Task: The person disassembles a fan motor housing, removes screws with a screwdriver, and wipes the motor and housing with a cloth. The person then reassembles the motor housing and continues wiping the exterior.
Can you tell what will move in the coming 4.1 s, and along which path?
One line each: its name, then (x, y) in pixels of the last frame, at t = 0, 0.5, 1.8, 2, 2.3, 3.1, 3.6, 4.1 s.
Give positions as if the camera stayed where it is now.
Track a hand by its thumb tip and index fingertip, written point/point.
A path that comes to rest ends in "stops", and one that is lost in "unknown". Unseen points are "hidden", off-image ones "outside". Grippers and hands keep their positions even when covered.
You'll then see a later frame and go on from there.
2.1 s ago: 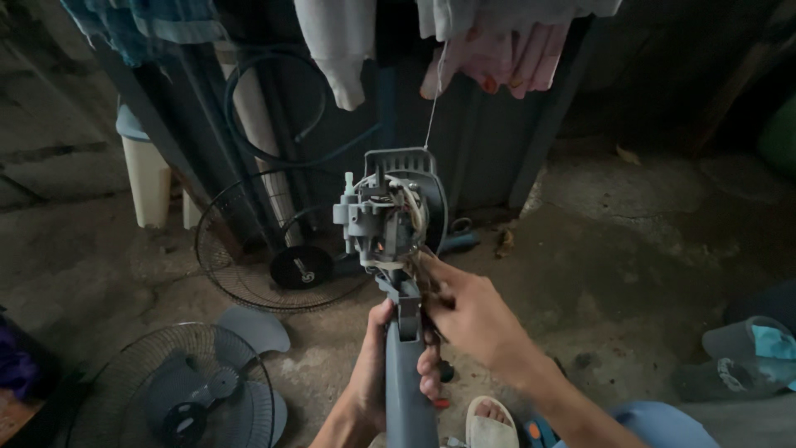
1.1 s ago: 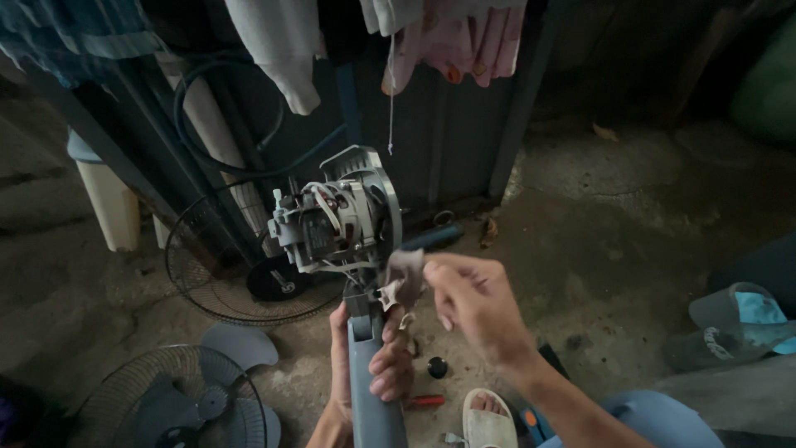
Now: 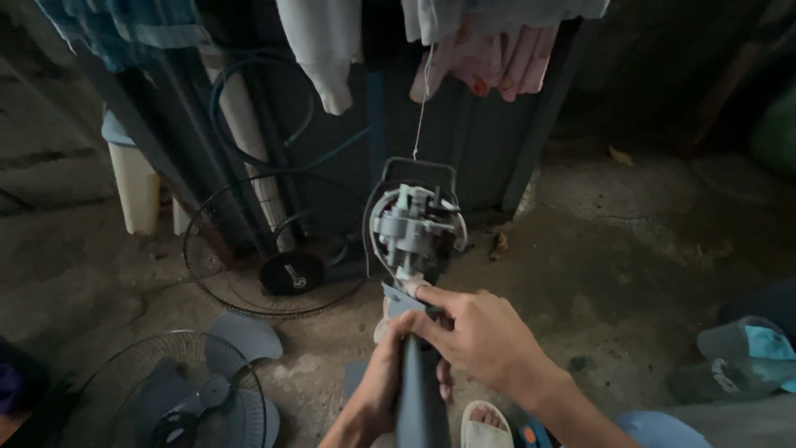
gray fan body with exposed motor: (412, 305) (410, 298) (369, 313) (365, 312) (329, 303) (324, 286) (362, 294) (355, 298)
beige cloth: (410, 289) (424, 279) (494, 282) (475, 295) stops
gray plastic motor cover: hidden hidden (405, 388) (405, 388) (405, 388) (416, 380) (446, 383) (421, 360)
left hand: (404, 312)/(444, 343) (418, 307)/(426, 311) (399, 314)/(377, 286) (401, 306)/(375, 277) (367, 292)/(338, 271) (348, 278)/(321, 263) (374, 298)/(358, 282) (366, 296)/(351, 282)
right hand: (404, 311)/(412, 289) (470, 267)/(411, 280) (536, 287)/(550, 260) (475, 379)/(457, 331) (431, 371)/(433, 335) (444, 411)/(439, 358) (488, 416)/(468, 355) (461, 388)/(444, 338)

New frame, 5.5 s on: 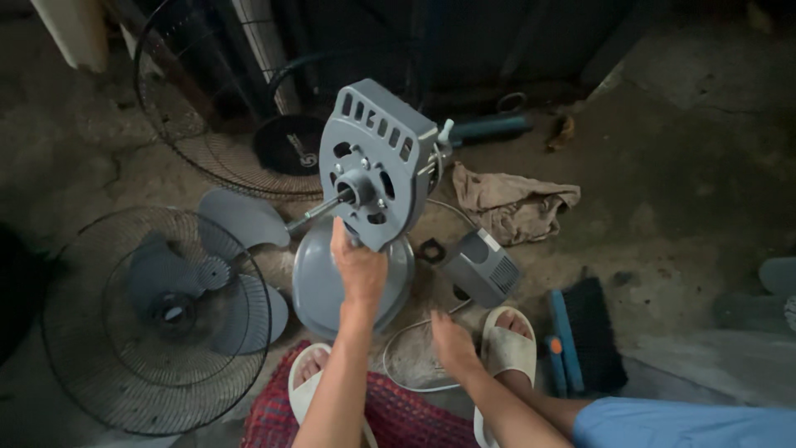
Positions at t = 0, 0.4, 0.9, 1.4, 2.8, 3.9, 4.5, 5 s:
gray fan body with exposed motor: (363, 224) (354, 240) (339, 251) (307, 274) stops
beige cloth: (512, 205) (512, 205) (512, 205) (512, 205) (655, 64) (569, 203) (550, 202) (744, 189)
gray plastic motor cover: (480, 268) (480, 268) (483, 267) (452, 252) (622, 320) (638, 447) (470, 304) (523, 321)
red-handled screwdriver: hidden (435, 337) (424, 352) stops
left hand: (374, 222)/(362, 208) (371, 234)/(356, 222) (361, 252)/(333, 235) (446, 284)/(401, 257) (540, 344)/(453, 219) (472, 330)/(397, 193) (456, 259)/(384, 203) (484, 280)/(365, 213)
right hand: (437, 335)/(434, 315) (429, 344)/(436, 337) (455, 275)/(483, 234) (443, 289)/(471, 243) (748, 70)/(743, 47) (590, 228)/(577, 227) (544, 271)/(539, 249) (764, 202)/(746, 199)

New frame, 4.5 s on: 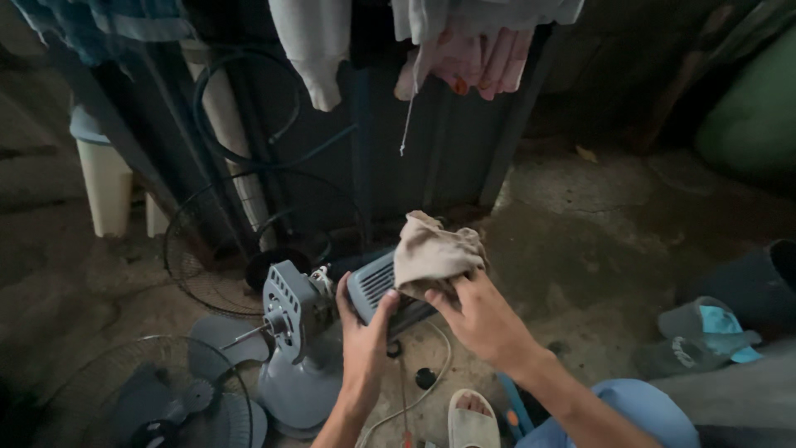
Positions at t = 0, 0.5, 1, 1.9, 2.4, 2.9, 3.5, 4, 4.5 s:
beige cloth: (435, 253) (510, 231) (444, 266) (451, 296) (486, 269) (458, 260) (451, 266) (477, 303) (469, 275)
gray plastic motor cover: (386, 286) (405, 286) (395, 278) (400, 285) (425, 286) (396, 282) (406, 288) (421, 279) (409, 280)
left hand: (392, 292)/(350, 273) (409, 300)/(338, 278) (404, 299)/(341, 277) (432, 334)/(343, 287) (452, 362)/(381, 313) (427, 348)/(375, 279) (428, 360)/(386, 289) (435, 355)/(350, 265) (432, 338)/(362, 270)
right hand: (436, 286)/(440, 282) (519, 235)/(517, 236) (424, 284)/(444, 259) (471, 248)/(455, 282) (519, 230)/(479, 245) (452, 293)/(452, 286) (450, 272)/(454, 272) (493, 241)/(485, 252) (469, 256)/(479, 257)

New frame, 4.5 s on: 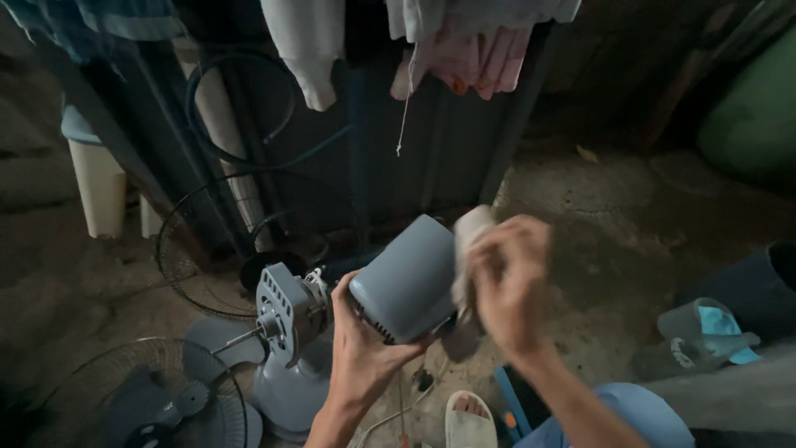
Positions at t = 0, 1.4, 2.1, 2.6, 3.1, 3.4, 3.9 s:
beige cloth: (469, 274) (455, 269) (545, 266) (542, 224) (439, 286) (423, 299) (468, 281)
gray plastic motor cover: (407, 279) (410, 294) (415, 277) (400, 278) (395, 280) (395, 270) (404, 284)
left hand: (431, 338)/(359, 269) (427, 367)/(394, 294) (424, 349)/(358, 283) (410, 341)/(341, 260) (416, 356)/(389, 291) (406, 351)/(389, 291) (431, 373)/(369, 289)
right hand: (469, 254)/(478, 255) (425, 295)/(437, 300) (620, 201)/(594, 199) (564, 222)/(585, 172) (451, 270)/(455, 249) (434, 297)/(441, 280) (478, 265)/(473, 253)

